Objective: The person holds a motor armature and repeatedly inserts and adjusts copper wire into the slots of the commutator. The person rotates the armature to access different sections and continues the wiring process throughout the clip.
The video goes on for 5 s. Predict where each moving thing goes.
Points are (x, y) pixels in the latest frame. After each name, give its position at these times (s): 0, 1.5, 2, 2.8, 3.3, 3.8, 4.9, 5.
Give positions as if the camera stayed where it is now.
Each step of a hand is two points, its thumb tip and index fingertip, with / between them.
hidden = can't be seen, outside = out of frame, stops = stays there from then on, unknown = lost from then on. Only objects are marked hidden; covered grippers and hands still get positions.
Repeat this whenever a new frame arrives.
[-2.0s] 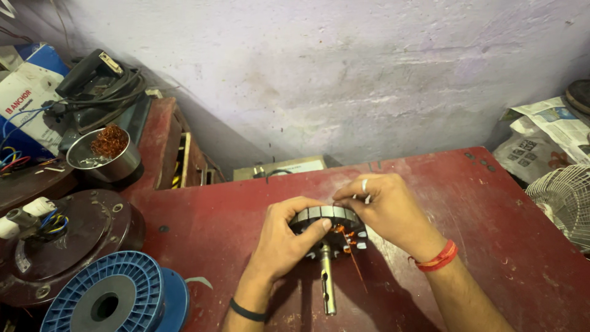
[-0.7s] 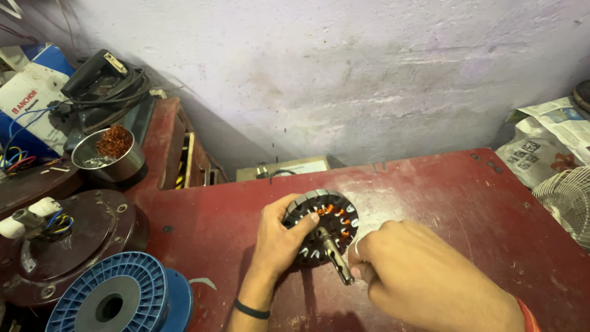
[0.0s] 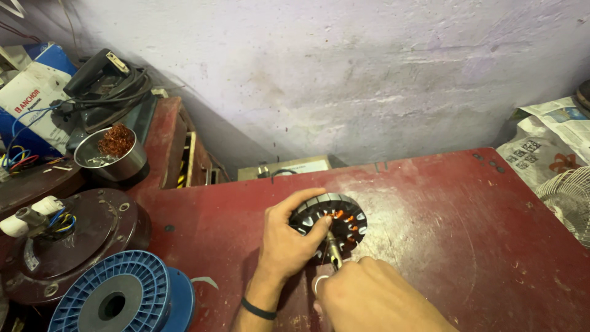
thin copper wire strand: (321, 254) (309, 251) (335, 231) (333, 272) (331, 304) hidden (335, 210) (334, 208)
right hand: (327, 313)/(332, 307) (285, 315)/(298, 309) (347, 224)/(339, 196) (333, 218)/(329, 204) (332, 235)/(325, 224) (303, 300)/(313, 295) (351, 196)/(344, 187) (352, 196)/(345, 186)

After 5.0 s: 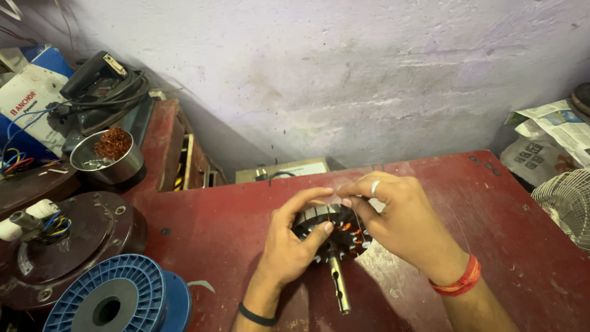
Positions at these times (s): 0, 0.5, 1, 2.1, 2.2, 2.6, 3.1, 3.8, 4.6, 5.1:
thin copper wire strand: (331, 212) (361, 228) hidden (316, 259) (313, 259) (331, 235) hidden hidden hidden (346, 232)
left hand: (330, 226)/(330, 194) (331, 230)/(335, 212) (314, 215)/(326, 210) (317, 213)/(322, 191) (317, 213)/(320, 192) (321, 220)/(324, 197) (326, 224)/(327, 197) (323, 218)/(322, 200) (330, 222)/(328, 201) (330, 227)/(332, 205)
right hand: (349, 200)/(342, 190) (350, 201)/(341, 194) (356, 232)/(365, 233) (319, 318)/(319, 319) (311, 320)/(310, 321) (355, 220)/(353, 200) (337, 219)/(330, 195) (350, 223)/(341, 209) (289, 310)/(297, 306) (335, 204)/(335, 195)

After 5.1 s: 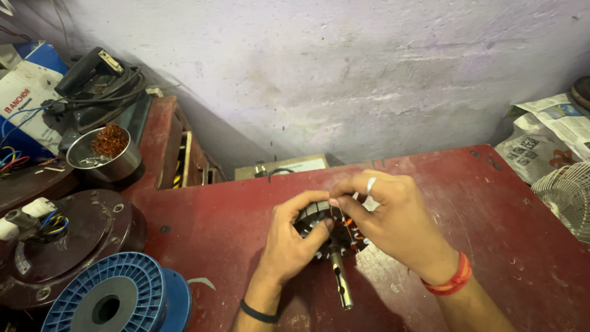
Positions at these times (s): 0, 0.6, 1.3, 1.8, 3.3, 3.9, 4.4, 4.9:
round motor armature with metal shaft: (332, 235) (332, 236) (327, 234) (327, 237) (325, 227) stops
thin copper wire strand: (347, 227) (358, 224) hidden hidden hidden (327, 223) hidden hidden
left hand: (331, 222)/(333, 200) (333, 221)/(332, 202) (323, 217)/(328, 204) (324, 223)/(332, 206) (322, 207)/(321, 191) (323, 207)/(319, 188) (324, 209)/(321, 191) (320, 210)/(316, 189)
right hand: (336, 198)/(335, 189) (341, 195)/(339, 190) (361, 238)/(364, 242) (340, 231)/(351, 246) (319, 296)/(327, 297) (336, 203)/(331, 186) (332, 208)/(326, 196) (330, 208)/(327, 197)

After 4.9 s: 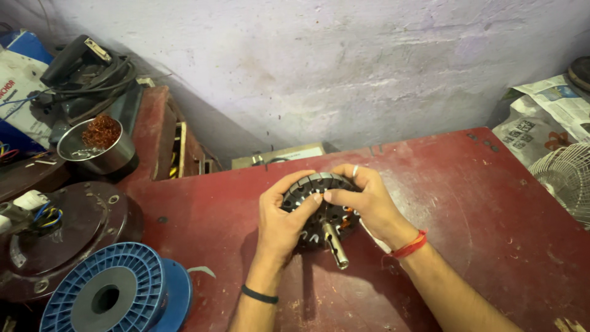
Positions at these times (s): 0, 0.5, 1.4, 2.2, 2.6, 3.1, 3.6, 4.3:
round motor armature with metal shaft: (323, 214) (321, 212) (323, 209) (328, 206) (324, 200) (325, 195) (331, 212) (339, 211)
thin copper wire strand: hidden hidden hidden hidden hidden hidden (348, 204) (355, 195)
left hand: (319, 197)/(315, 176) (311, 193)/(312, 179) (310, 190)/(309, 177) (327, 191)/(316, 180) (316, 186)/(313, 178) (332, 189)/(312, 181) (336, 198)/(327, 187) (335, 197)/(342, 179)
right hand: (329, 195)/(326, 184) (333, 191)/(323, 183) (334, 185)/(332, 189) (340, 196)/(340, 175) (338, 210)/(329, 195) (329, 250)/(322, 245) (342, 188)/(334, 181) (345, 170)/(342, 161)

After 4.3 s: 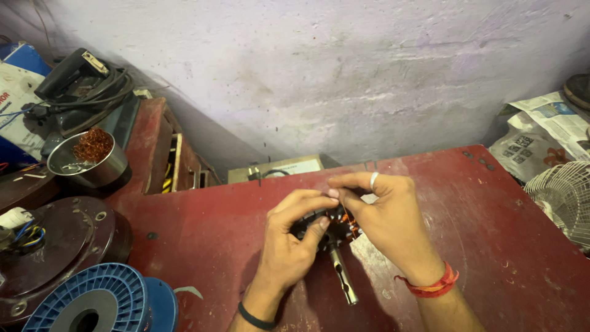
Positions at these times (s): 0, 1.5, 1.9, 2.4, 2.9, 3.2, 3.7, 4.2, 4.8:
round motor armature with metal shaft: (329, 234) (315, 223) (315, 218) (322, 219) (320, 216) (322, 216) (321, 225) (324, 233) (329, 235)
thin copper wire strand: (347, 217) (348, 274) hidden hidden hidden hidden hidden hidden (352, 219)
left hand: (325, 219)/(333, 201) (316, 209)/(312, 198) (317, 211)/(314, 189) (327, 216)/(319, 196) (325, 213)/(318, 195) (326, 212)/(318, 195) (326, 217)/(317, 197) (325, 224)/(320, 197) (330, 229)/(332, 204)
right hand: (336, 191)/(333, 181) (322, 219)/(322, 211) (321, 235)/(320, 231) (314, 279)/(312, 280) (298, 287)/(298, 277) (302, 282)/(294, 274) (306, 321)/(290, 313) (334, 202)/(327, 190) (342, 191)/(340, 184)

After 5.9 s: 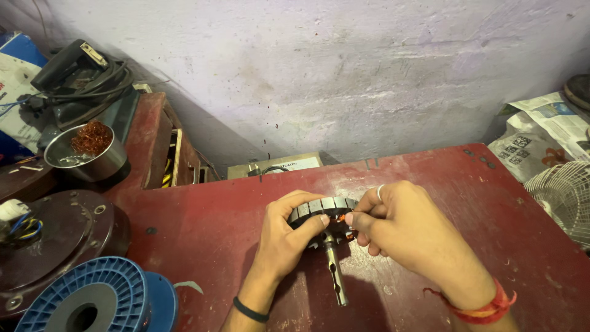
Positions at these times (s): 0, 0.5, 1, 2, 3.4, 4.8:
round motor armature with metal shaft: (327, 229) (321, 222) (321, 221) (324, 221) (313, 242) (310, 244)
thin copper wire strand: (345, 219) (333, 219) (330, 223) (321, 235) (321, 231) (315, 231)
left hand: (324, 219)/(326, 206) (323, 211)/(321, 200) (314, 212)/(316, 200) (322, 212)/(319, 192) (299, 243)/(314, 208) (297, 241)/(304, 213)
right hand: (347, 216)/(353, 230) (332, 228)/(342, 231) (340, 249)/(347, 250) (310, 314)/(311, 303) (328, 231)/(316, 230) (324, 226)/(319, 234)

